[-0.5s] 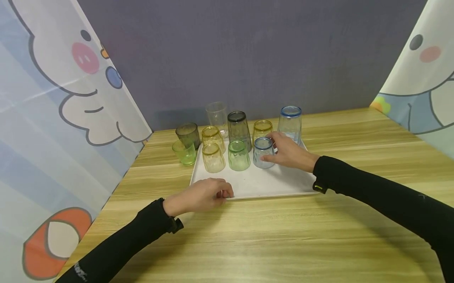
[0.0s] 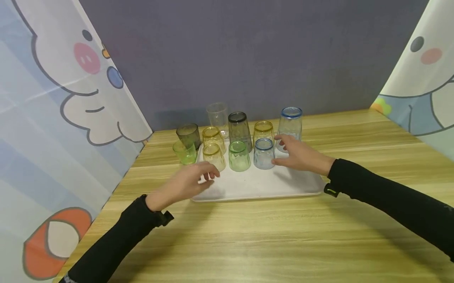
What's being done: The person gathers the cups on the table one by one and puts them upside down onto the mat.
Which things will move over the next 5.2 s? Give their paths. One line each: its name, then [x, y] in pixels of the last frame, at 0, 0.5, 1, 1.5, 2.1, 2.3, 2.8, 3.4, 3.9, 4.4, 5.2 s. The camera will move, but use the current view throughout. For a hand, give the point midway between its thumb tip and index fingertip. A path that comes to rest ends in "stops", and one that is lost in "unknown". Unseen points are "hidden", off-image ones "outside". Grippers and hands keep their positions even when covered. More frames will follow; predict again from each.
green glass: [185, 153] [185, 153] [186, 154] [181, 144] [206, 139] [220, 144] [240, 154] [250, 158] [286, 134] [297, 139] [291, 152]
left hand: [213, 181] [172, 144] [180, 150] [176, 139] [206, 135] [220, 139] [242, 150] [248, 158] [204, 165] [197, 173] [193, 176]
right hand: [276, 151] [315, 163] [314, 167] [315, 168] [315, 167] [305, 157] [259, 163] [248, 162] [283, 135] [297, 135] [290, 145]

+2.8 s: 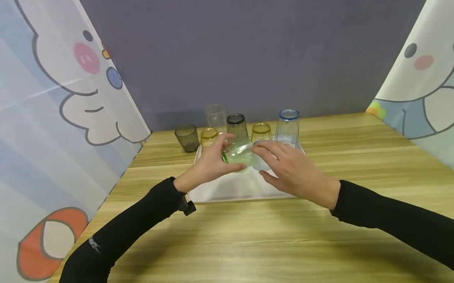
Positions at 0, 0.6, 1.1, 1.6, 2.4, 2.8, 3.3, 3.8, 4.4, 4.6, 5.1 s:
green glass: [238, 154] [248, 159] [284, 135] [294, 140] [288, 154] stops
short smoky gray glass: [187, 138] [187, 138] [187, 138] [187, 138] [187, 138] [187, 138] [187, 138] [189, 136] [182, 132] [178, 124] [208, 119]
left hand: [241, 151] [247, 159] [202, 166] [195, 174] [192, 176] [192, 176] [188, 164] [180, 139] [175, 130] [171, 121] [198, 122]
right hand: [257, 163] [246, 163] [281, 136] [294, 136] [288, 147] [290, 147] [292, 147] [310, 170] [313, 170] stops

